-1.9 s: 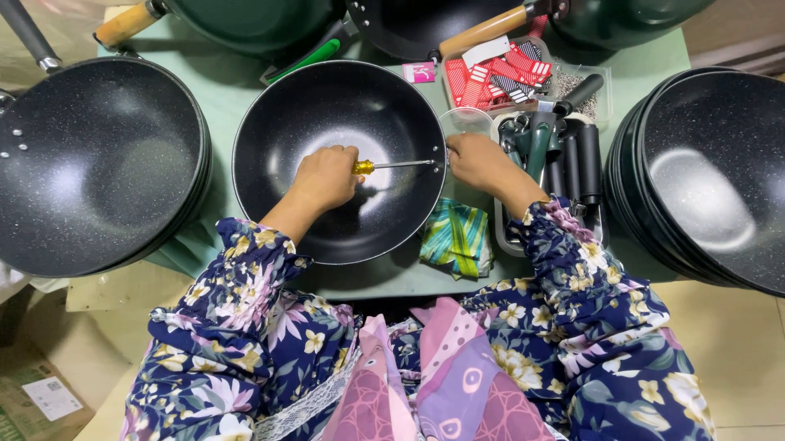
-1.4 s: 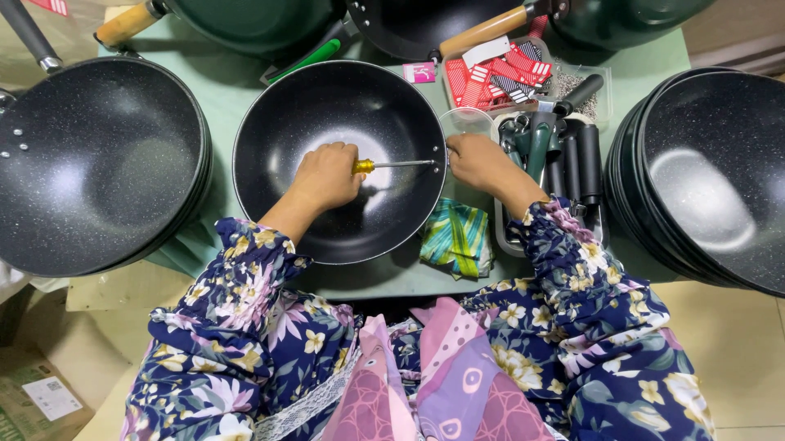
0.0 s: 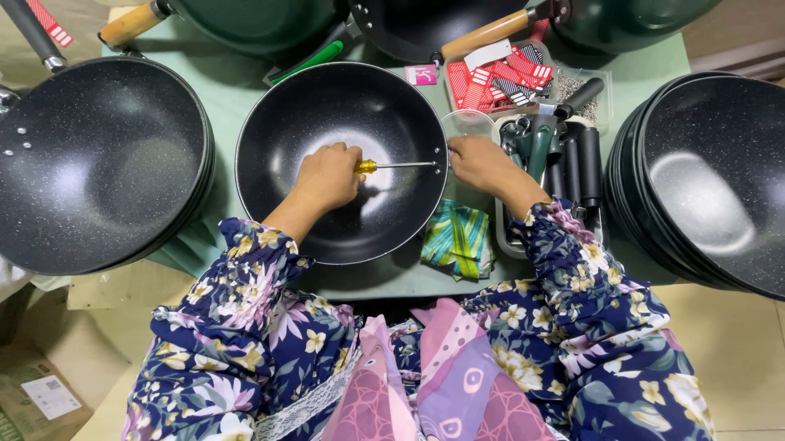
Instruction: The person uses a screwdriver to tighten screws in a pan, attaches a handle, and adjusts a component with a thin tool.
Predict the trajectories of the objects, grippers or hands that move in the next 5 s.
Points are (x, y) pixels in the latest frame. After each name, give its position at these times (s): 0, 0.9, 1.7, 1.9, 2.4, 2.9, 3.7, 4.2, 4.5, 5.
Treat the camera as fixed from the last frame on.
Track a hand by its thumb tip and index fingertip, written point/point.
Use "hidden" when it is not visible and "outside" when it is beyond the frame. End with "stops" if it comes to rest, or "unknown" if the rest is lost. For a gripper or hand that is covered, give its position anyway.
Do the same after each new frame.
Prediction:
right hand: (455, 153)/(446, 152) (452, 161)/(450, 159) (443, 159)/(454, 161) (443, 159)/(453, 161) (442, 158)/(453, 160) (442, 158)/(452, 160) (445, 149)/(452, 161) (444, 150)/(451, 158) (444, 149)/(451, 157) (442, 141)/(448, 148)

